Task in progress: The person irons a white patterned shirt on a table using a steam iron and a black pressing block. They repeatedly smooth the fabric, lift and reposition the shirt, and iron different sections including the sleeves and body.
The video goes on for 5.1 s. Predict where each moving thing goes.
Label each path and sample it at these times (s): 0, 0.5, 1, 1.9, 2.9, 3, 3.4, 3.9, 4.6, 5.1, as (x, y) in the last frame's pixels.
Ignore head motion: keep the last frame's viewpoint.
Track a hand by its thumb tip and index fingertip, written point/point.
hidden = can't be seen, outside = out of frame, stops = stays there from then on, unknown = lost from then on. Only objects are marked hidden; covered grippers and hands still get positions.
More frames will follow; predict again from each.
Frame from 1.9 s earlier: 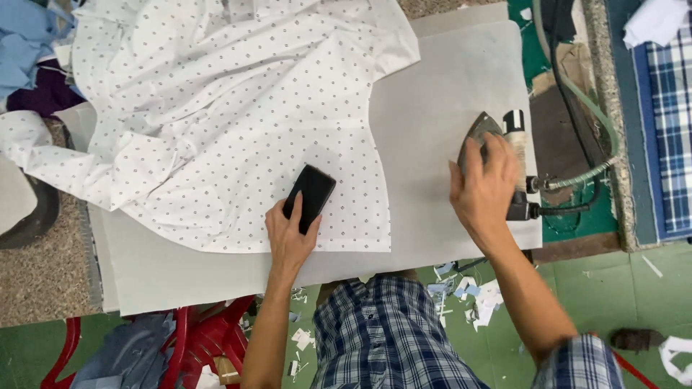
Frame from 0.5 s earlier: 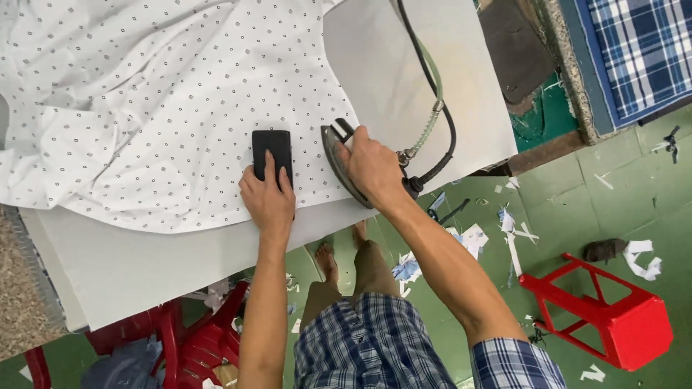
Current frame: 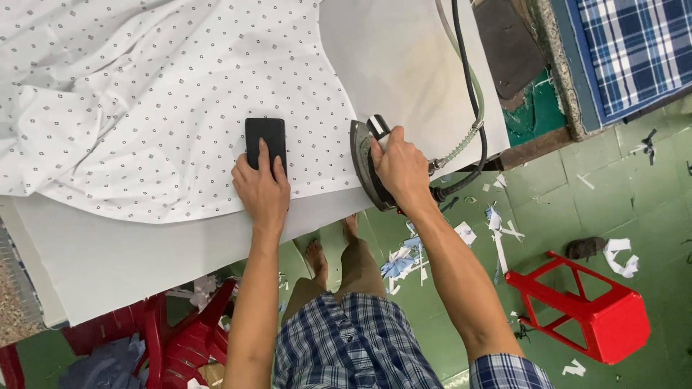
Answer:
steam iron: (381, 168) (380, 171) (355, 132) (322, 81) (344, 58) (351, 57) (435, 47) (436, 62) (324, 80) (315, 72)
black pressing block: (266, 149) (267, 151) (328, 181) (358, 150) (363, 150) (362, 147) (337, 69) (383, 114) (340, 161) (360, 151)
left hand: (275, 158)/(263, 142) (281, 160)/(264, 145) (340, 201)/(327, 175) (375, 158)/(353, 142) (380, 160)/(361, 138) (379, 156)/(360, 134) (359, 70)/(335, 58) (403, 126)/(388, 104) (360, 170)/(341, 157) (378, 157)/(362, 141)
right hand: (373, 143)/(391, 149) (371, 144)/(391, 147) (341, 111)/(362, 111) (305, 68)/(325, 60) (318, 56)/(330, 49) (326, 54)/(340, 48) (446, 58)/(448, 24) (476, 87)/(469, 47) (311, 84)/(307, 59) (293, 69)/(308, 57)

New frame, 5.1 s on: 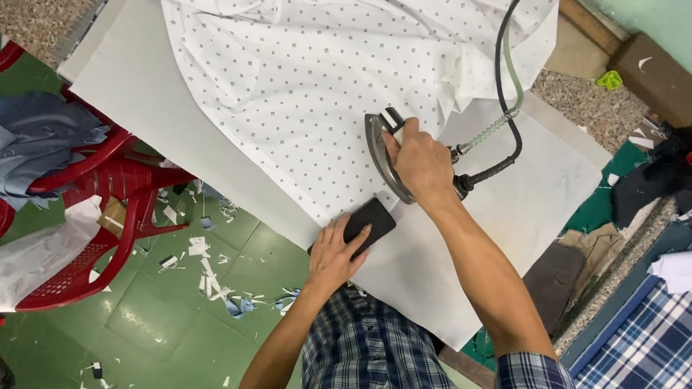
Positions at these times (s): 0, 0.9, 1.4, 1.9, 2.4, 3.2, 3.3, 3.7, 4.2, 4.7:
white patterned shirt: (335, 65) (335, 65) (335, 65) (344, 40) (352, 40) (356, 30) (356, 30) (356, 30) (356, 61) (378, 82)
steam iron: (396, 158) (513, 269) (523, 181) (519, 170) (511, 188) (563, 305) (560, 305) (553, 309) stops
black pressing block: (364, 227) (451, 201) (439, 251) (439, 251) (439, 251) (493, 258) (509, 262) (518, 269) (509, 272) (509, 272)
left hand: (368, 247)/(372, 226) (458, 230)/(457, 200) (402, 228)/(403, 204) (225, 91)/(227, 93) (299, 69)/(303, 68) (477, 303)/(493, 265) (497, 308)/(508, 268) (436, 195)/(447, 162) (297, 198)/(299, 195) (153, 242)/(153, 231)
right hand: (387, 137)/(407, 140) (523, 253)/(543, 260) (536, 142)/(560, 156) (542, 130)/(562, 152) (495, 232)/(553, 197) (582, 308)/(602, 311) (575, 310)/(595, 316) (506, 265)/(544, 264) (334, 151)/(354, 135) (271, 92)/(293, 74)

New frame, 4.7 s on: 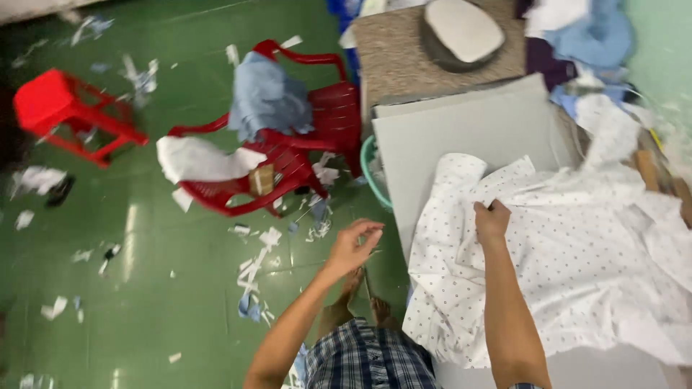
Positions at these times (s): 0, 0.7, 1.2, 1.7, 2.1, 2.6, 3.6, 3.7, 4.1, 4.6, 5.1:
white patterned shirt: (551, 254) (319, 334) outside outside (166, 388) (148, 385) (556, 68) (519, 89) (501, 190) (490, 204) (482, 198)
left hand: (380, 233)/(384, 227) outside outside outside outside outside unknown
right hand: (476, 202)/(495, 203) outside/(238, 329) (296, 328)/(288, 320) (298, 301)/(298, 294) (298, 309)/(285, 298) (335, 375)/(317, 359) (612, 259)/outside (579, 265)/(653, 274) outside outside outside

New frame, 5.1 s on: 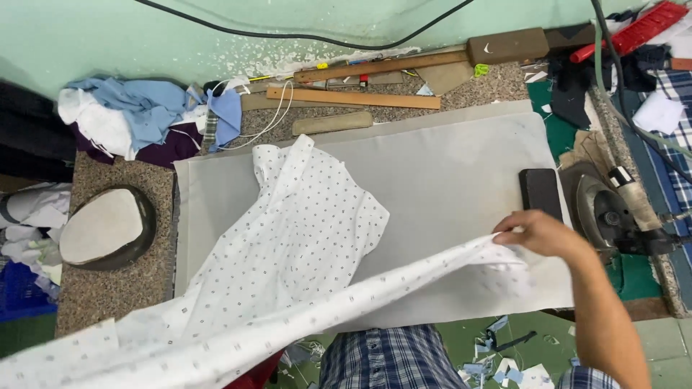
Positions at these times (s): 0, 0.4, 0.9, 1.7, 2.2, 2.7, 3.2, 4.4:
white patterned shirt: (287, 254) (270, 163) (295, 234) (307, 228) (298, 218) (304, 219) (305, 219) (233, 86)
left hand: (47, 291)/(36, 287) (79, 161)/(74, 145) (188, 297)/(166, 266) (293, 298)/(288, 286) (257, 273)/(258, 269) (300, 260)/(300, 257) (319, 266)/(314, 255) unknown
right hand: (494, 237)/(490, 233) (561, 186)/(574, 186) (526, 229)/(539, 214) (521, 249)/(514, 250) (577, 203)/(570, 187) (552, 235)/(542, 226) (557, 232)/(547, 222) (605, 45)/(595, 3)

